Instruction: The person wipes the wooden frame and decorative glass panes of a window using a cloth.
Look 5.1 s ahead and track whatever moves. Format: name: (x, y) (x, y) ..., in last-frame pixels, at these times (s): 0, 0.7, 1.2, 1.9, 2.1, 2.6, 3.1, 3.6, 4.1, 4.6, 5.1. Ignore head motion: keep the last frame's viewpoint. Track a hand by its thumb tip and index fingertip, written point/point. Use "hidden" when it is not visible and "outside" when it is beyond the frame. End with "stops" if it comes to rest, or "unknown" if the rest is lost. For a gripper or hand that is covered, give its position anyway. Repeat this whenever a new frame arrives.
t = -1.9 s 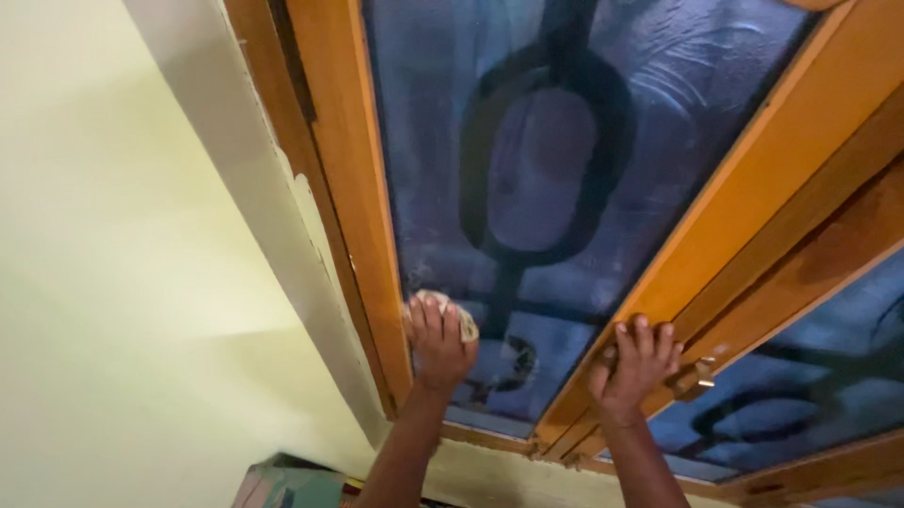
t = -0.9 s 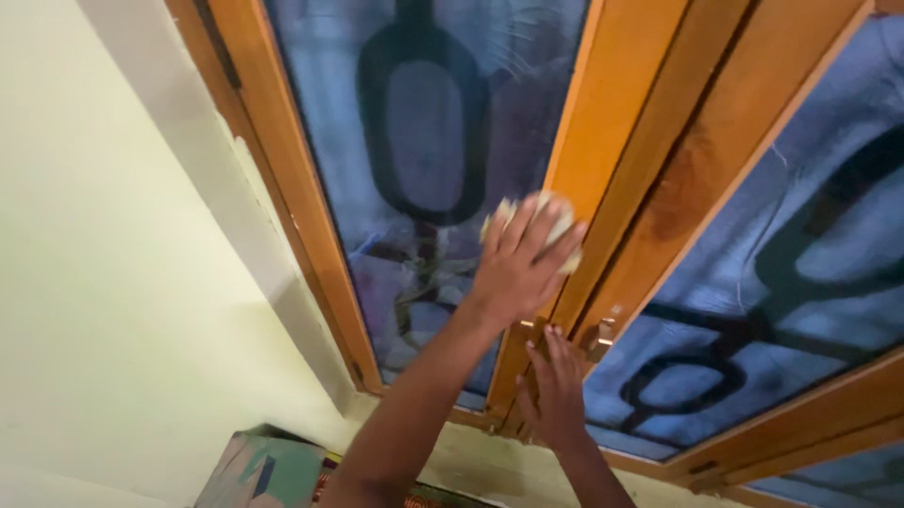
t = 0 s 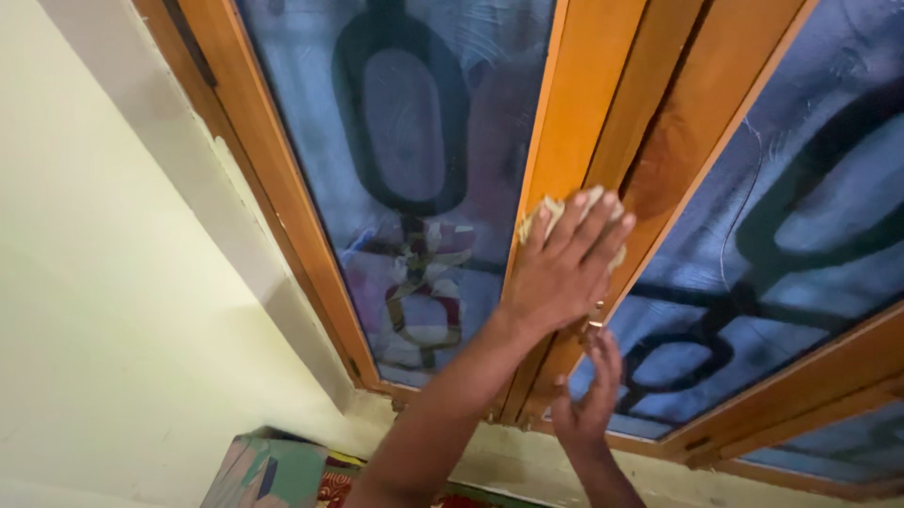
pale yellow cloth: (573, 226) (516, 254) (508, 257) (488, 255) (485, 246) (386, 279) (421, 263) (410, 227) (414, 281) (477, 152) (467, 272)
left hand: (613, 255)/(629, 213) (509, 266)/(535, 242) (488, 261)/(490, 240) (351, 256)/(349, 230) (284, 242)/(279, 223) (312, 257)/(288, 229) (313, 264)/(291, 234) (315, 261)/(291, 233) (317, 264)/(292, 231) (314, 267)/(285, 234) (314, 265)/(281, 232)
right hand: (561, 374)/(591, 349) (527, 349)/(547, 312) (482, 317)/(496, 294) (466, 279)/(479, 249) (476, 267)/(474, 241) (393, 290)/(381, 274) (420, 269)/(411, 259) (409, 238)/(399, 226) (411, 292)/(409, 276) (483, 172)/(478, 154) (449, 287)/(474, 265)

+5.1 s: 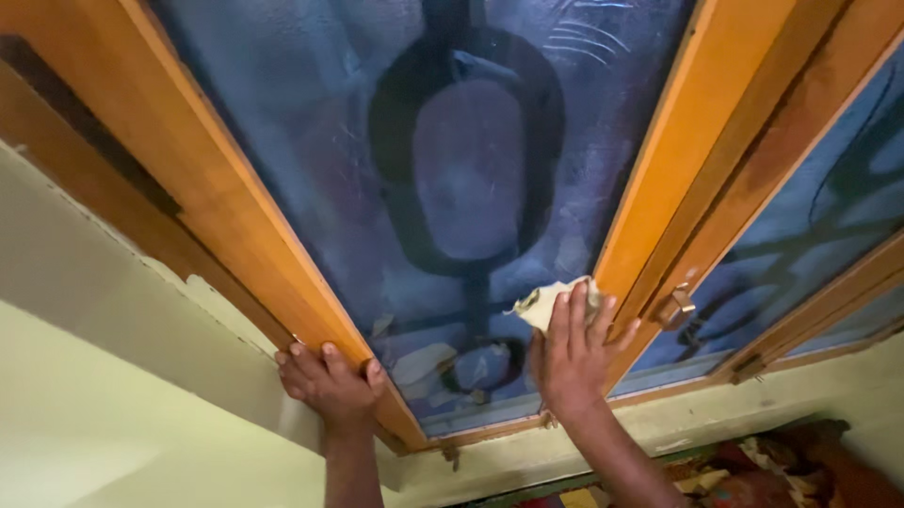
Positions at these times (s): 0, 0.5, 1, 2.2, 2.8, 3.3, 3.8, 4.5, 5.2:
pale yellow cloth: (557, 303) (556, 300) (754, 75) (626, 345) (669, 316) (750, 257) (821, 82) (688, 289) (880, 190)
left hand: (372, 362)/(324, 342) (370, 363)/(321, 342) (379, 360)/(332, 340) (369, 357)/(323, 338) (363, 362)/(317, 343) (387, 364)/(339, 350) (497, 341)/(468, 323) (675, 357)/(697, 326) (668, 347)/(683, 325)
right hand: (538, 326)/(568, 295) (550, 324)/(569, 291) (739, 125)/(796, 57) (591, 362)/(644, 340) (658, 327)/(689, 292) (731, 276)/(769, 231) (792, 135)/(852, 38) (658, 307)/(688, 273) (857, 203)/outside

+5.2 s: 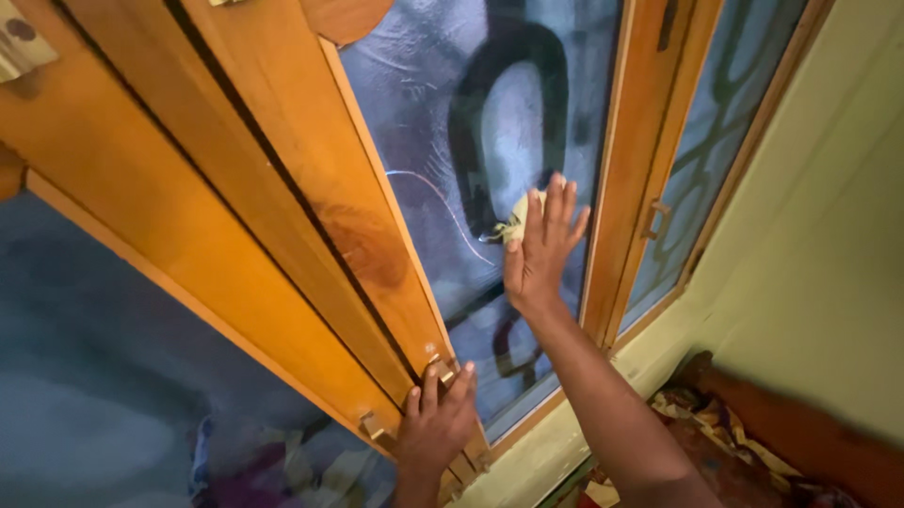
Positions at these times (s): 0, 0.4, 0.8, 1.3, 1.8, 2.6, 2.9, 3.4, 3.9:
pale yellow cloth: (523, 219) (565, 261) (589, 259) (620, 71) (601, 233) (555, 160) (459, 237) (490, 322) (514, 251)
right hand: (513, 234)/(533, 187) (556, 276)/(579, 241) (574, 276)/(600, 247) (606, 97)/(662, 46) (592, 247)/(623, 215) (543, 186)/(569, 134) (454, 266)/(458, 216) (479, 336)/(484, 307) (500, 273)/(522, 230)

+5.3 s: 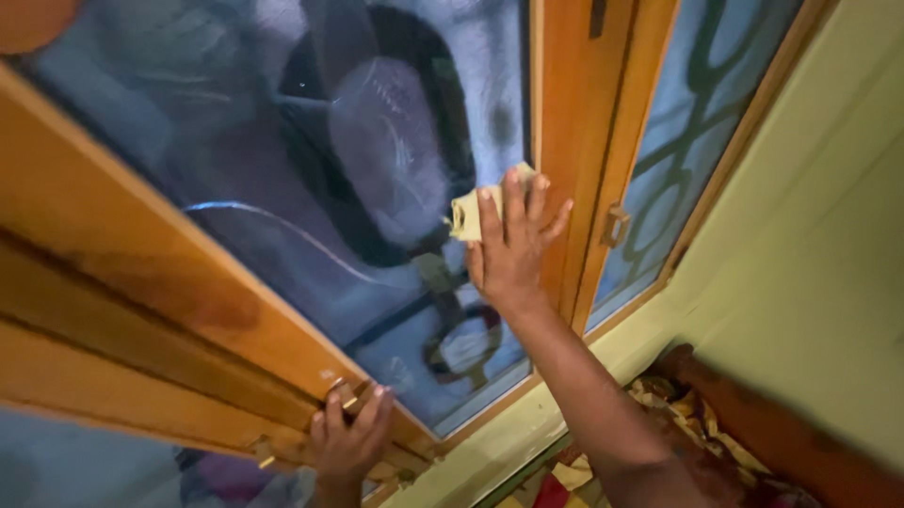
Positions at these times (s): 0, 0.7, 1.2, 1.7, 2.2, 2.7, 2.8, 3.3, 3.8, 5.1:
pale yellow cloth: (487, 207) (501, 231) (599, 89) (555, 265) (585, 142) (575, 196) (576, 202) (690, 16) (667, 187) (762, 97)
left hand: (385, 406)/(386, 391) (388, 415)/(382, 398) (393, 421)/(385, 399) (403, 435)/(395, 412) (400, 445)/(390, 418) (440, 428)/(435, 410) (464, 421)/(461, 401) (505, 389)/(509, 374) (533, 374)/(539, 347) (577, 299)/(577, 286)
right hand: (471, 236)/(484, 189) (491, 251)/(502, 211) (563, 138)/(597, 72) (523, 287)/(575, 251) (542, 180)/(599, 113) (554, 242)/(579, 176) (559, 249)/(575, 182) (659, 61)/outside (648, 204)/(688, 169) (748, 119)/(781, 69)

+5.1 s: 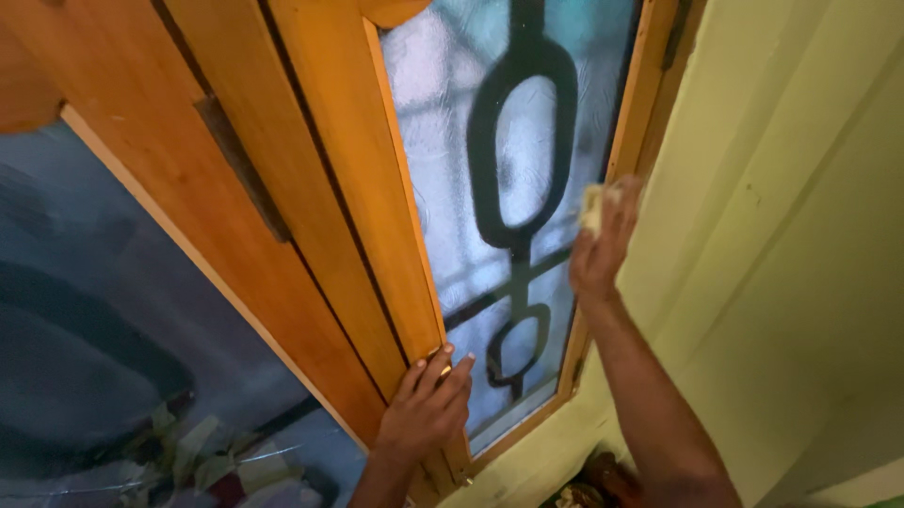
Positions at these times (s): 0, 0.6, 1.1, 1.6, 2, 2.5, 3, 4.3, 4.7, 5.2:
pale yellow cloth: (596, 209) (596, 213) (593, 266) (619, 55) (630, 125) (605, 257) (540, 256) (492, 311) (492, 217) (592, 191)
left hand: (460, 394)/(460, 381) (463, 396)/(464, 379) (463, 389)/(463, 375) (466, 390)/(467, 378) (468, 392)/(467, 380) (470, 394)/(470, 378) (470, 396)/(469, 380) (466, 396)/(468, 373) (465, 400)/(474, 363) (469, 397)/(469, 371)
right hand: (588, 226)/(608, 187) (583, 226)/(604, 191) (576, 273)/(611, 255) (602, 89)/(629, 38) (607, 147)/(651, 103) (584, 264)/(617, 251) (517, 276)/(558, 250) (474, 337)/(496, 302) (476, 239)/(484, 197) (576, 213)/(604, 177)

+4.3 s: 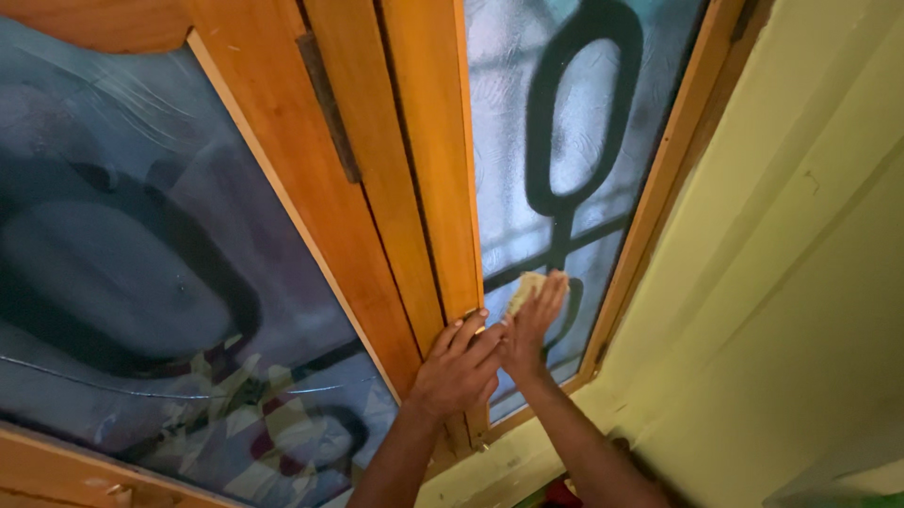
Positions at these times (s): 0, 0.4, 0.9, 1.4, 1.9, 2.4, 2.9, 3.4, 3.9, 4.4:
pale yellow cloth: (530, 291) (548, 193) (654, 179) (551, 308) (530, 236) (588, 265) (572, 338) (522, 413) (491, 468) (448, 480)
left hand: (493, 371)/(499, 349) (492, 375)/(506, 340) (497, 372)/(501, 347) (497, 378)/(507, 345) (487, 384)/(493, 354) (476, 392)/(482, 362) (498, 415)/(505, 382) (521, 433)/(510, 383) (498, 470)/(486, 424) (449, 479)/(440, 474)
right hand: (508, 315)/(535, 283) (527, 214)/(543, 172) (633, 200)/(670, 165) (530, 324)/(569, 302) (513, 279)/(525, 217) (567, 281)/(602, 256) (576, 348)/(577, 332) (516, 432)/(518, 399) (511, 462)/(493, 439) (496, 486)/(499, 468)

